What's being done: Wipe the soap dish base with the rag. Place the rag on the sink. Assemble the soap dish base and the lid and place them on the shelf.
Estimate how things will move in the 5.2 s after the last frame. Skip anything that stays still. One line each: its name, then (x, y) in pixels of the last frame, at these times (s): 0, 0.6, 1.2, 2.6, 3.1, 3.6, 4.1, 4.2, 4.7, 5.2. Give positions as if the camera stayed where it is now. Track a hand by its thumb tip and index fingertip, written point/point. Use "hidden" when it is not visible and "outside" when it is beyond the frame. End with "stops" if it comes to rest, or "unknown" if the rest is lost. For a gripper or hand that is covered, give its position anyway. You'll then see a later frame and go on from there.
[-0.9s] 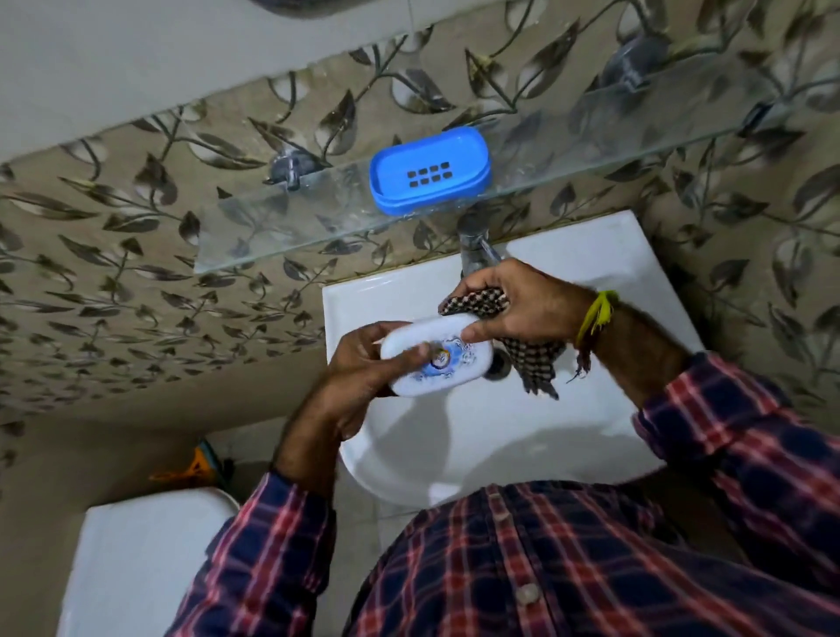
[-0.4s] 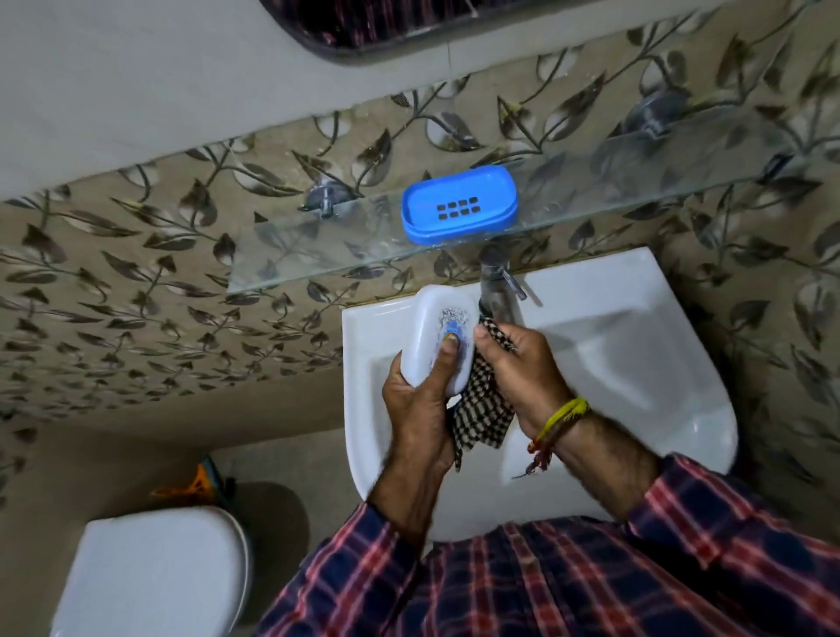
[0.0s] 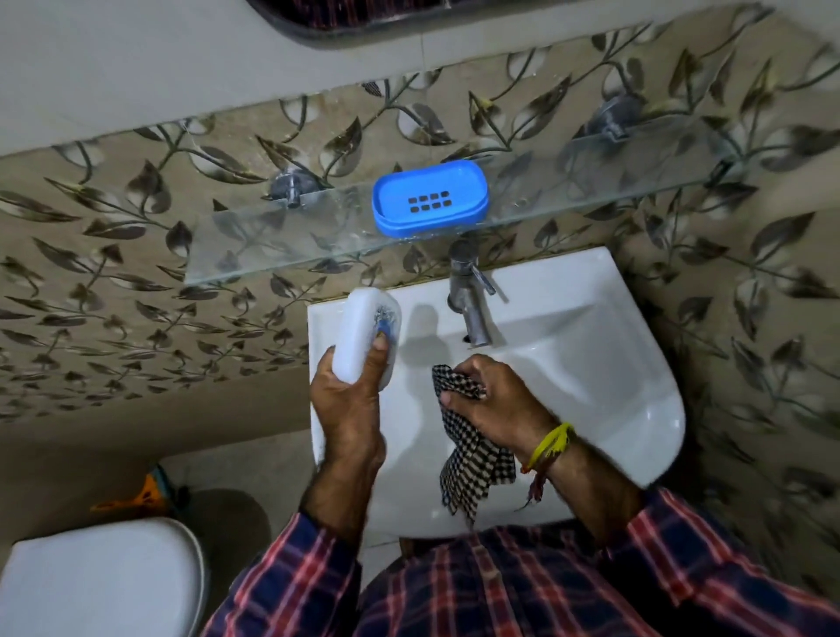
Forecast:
white soap dish lid: (366, 338) (302, 385) (301, 381) (343, 255) (380, 223) (442, 206) (450, 224) (451, 226) (444, 229) (443, 145)
blue soap dish base: (430, 198) (430, 198) (430, 198) (430, 198) (453, 264) (470, 244) (469, 249) (466, 249) (454, 257) (453, 189)
checkered rag: (470, 444) (424, 390) (382, 324) stops
left hand: (384, 339)/(369, 338) (318, 390)/(294, 390) (276, 387)/(272, 373) (342, 246)/(282, 211) (363, 187)/(370, 165) (441, 170)/(444, 116) (462, 184)/(453, 128) (461, 184)/(452, 132) (459, 194)/(456, 148) (432, 205)/(391, 132)
right hand: (439, 395)/(449, 379) (423, 359)/(434, 357) (401, 320)/(418, 311) (450, 214)/(459, 141) (449, 237)/(459, 183) (499, 180)/(476, 151) (498, 178)/(472, 161) (491, 186)/(469, 164) (474, 199)/(462, 175) (488, 158)/(494, 111)

